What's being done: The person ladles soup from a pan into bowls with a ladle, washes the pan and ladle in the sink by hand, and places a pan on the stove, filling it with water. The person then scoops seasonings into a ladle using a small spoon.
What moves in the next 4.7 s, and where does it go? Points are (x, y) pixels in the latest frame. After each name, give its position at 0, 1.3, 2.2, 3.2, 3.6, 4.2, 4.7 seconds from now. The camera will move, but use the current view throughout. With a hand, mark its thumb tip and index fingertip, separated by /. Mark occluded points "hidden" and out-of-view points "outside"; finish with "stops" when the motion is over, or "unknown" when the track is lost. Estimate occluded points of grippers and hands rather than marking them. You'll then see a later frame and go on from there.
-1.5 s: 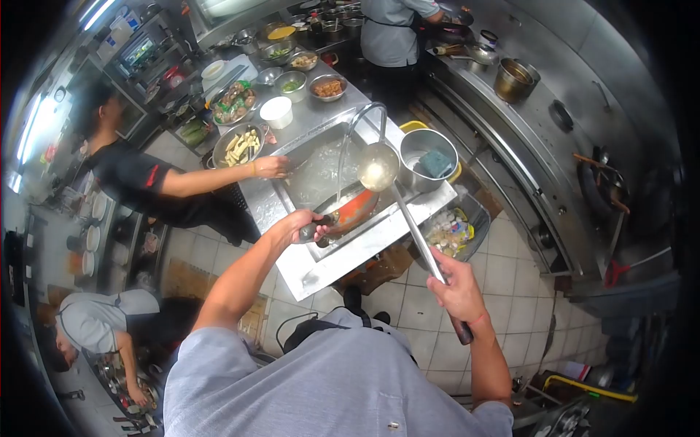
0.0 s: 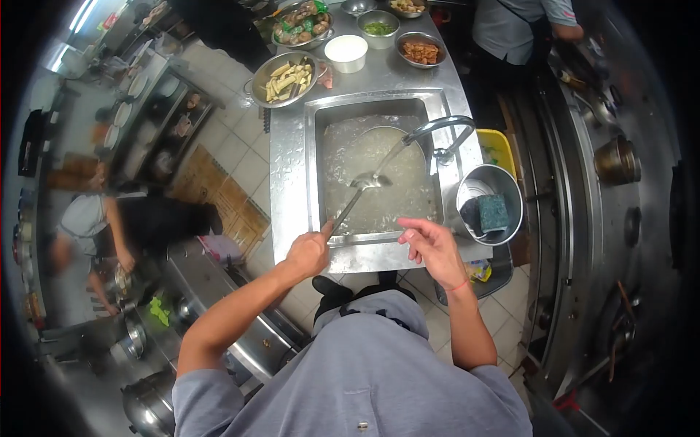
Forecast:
long steel ladle with wooden handle: (348, 208) (341, 222) (353, 229) (296, 275) (288, 361) (319, 343) (283, 313)
left hand: (323, 248)/(325, 229) (339, 240)/(335, 222) (357, 253)/(345, 235) (309, 320)/(291, 287) (314, 376)/(289, 370) (341, 400)/(328, 395) (285, 324)/(302, 324)
right hand: (406, 235)/(399, 224) (357, 182)/(362, 182) (356, 184)/(357, 182) (431, 166)/(434, 164) (335, 257)/(340, 252) (320, 348)/(319, 348) (291, 327)/(295, 333)

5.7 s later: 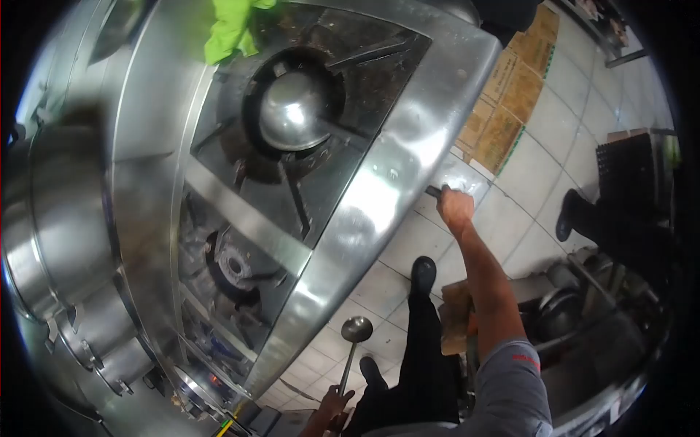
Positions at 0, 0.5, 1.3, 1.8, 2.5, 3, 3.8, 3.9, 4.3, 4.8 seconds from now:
long steel ladle with wooden handle: (348, 366) (339, 398) outside outside outside outside hidden hidden (68, 376) hidden
silver pan with black and brass handle: (433, 192) (385, 362) (199, 355) (197, 354) (197, 354) (197, 354) (200, 356) (202, 351) (166, 397) (123, 409)
left hand: (354, 392)/(337, 387) (343, 421)/(332, 413) outside outside (260, 380)/(264, 374) (259, 385)/(262, 379) (235, 415)/(249, 412) (245, 409)/(253, 412) outside outside
right hand: (442, 197)/(445, 198) (429, 374)/(443, 376) (260, 398)/(262, 392) outside outside outside unknown

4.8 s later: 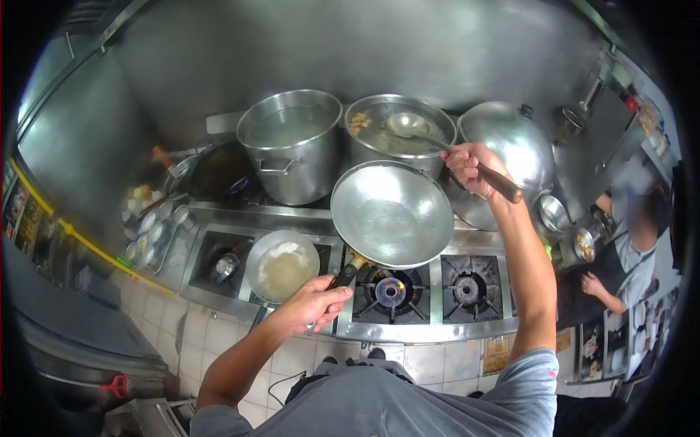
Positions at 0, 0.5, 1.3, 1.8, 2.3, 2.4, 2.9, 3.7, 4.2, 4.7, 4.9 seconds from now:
long steel ladle with wooden handle: (448, 149) (473, 215) (460, 159) (452, 153) (476, 225) (477, 242) (472, 178) (479, 186) (423, 322) (428, 334) (418, 330)
silver pan with black and brass handle: (392, 215) (396, 211) (399, 210) (400, 210) (400, 211) (400, 210) (400, 211) (401, 230) (385, 278) stops
left hand: (351, 291)/(342, 296) (358, 283)/(341, 294) (363, 294)/(361, 292) (365, 295)/(363, 293) (364, 296)/(365, 293) (364, 297)/(365, 293) (366, 297)/(366, 292) (371, 319)/(368, 313) (369, 341)/(364, 338) (381, 338)/(377, 337) (377, 343)/(360, 324)
right hand: (455, 146)/(451, 150) (498, 230)/(482, 233) (467, 178)/(473, 169) (457, 149)/(448, 154) (502, 249)/(483, 246) (496, 274)/(479, 269) (483, 204)/(487, 196) (497, 195)/(479, 199) (420, 350)/(418, 338) (418, 371)/(424, 363) (414, 359)/(415, 356)

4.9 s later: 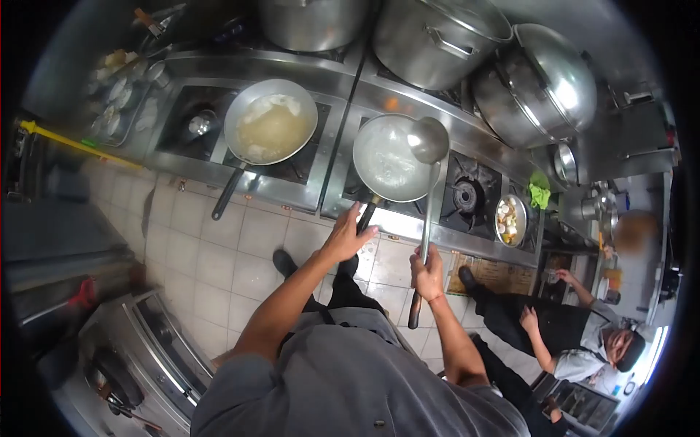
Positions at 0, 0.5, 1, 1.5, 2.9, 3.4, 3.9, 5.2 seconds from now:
long steel ladle with wooden handle: (425, 224) (142, 271) (101, 290) (56, 222) (50, 165) (51, 164) (50, 165) (52, 149)
small metal seasoning spoon: hidden hidden hidden hidden (94, 120) (89, 121) (94, 123) (104, 107)
left hand: (373, 230)/(355, 202) (148, 264)/(154, 265) (94, 287)/(105, 292) (52, 222)/(56, 229) (47, 164)/(48, 173) (49, 163)/(50, 171) (46, 166)/(47, 174) (47, 148)/(48, 159)
right hand: (414, 258)/(416, 255) (200, 305)/(186, 283) (149, 247)/(149, 236) (107, 129)/(107, 124) (95, 116)/(98, 118) (90, 115)/(92, 117) (98, 112)/(100, 117) (105, 101)/(108, 103)

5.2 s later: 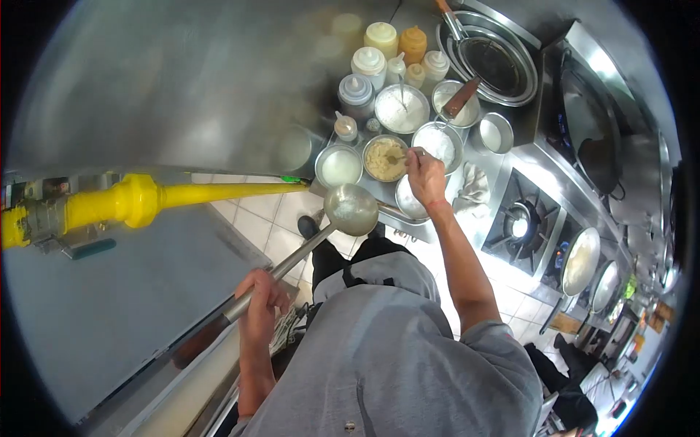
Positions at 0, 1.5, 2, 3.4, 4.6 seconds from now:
long steel ladle with wooden handle: (279, 271) (286, 265) (289, 264) (299, 256) (305, 264)
small metal seasoning spoon: (401, 157) (409, 158) (400, 162) (432, 180) (435, 190)
left hand: (256, 271)/(269, 295) (267, 262)/(279, 287) (272, 260)/(282, 284) (278, 252)/(287, 280) (289, 260)/(295, 284)
right hand: (414, 151)/(411, 151) (433, 153)/(424, 157) (409, 152)/(408, 154) (446, 172)/(442, 174) (449, 182)/(445, 187)

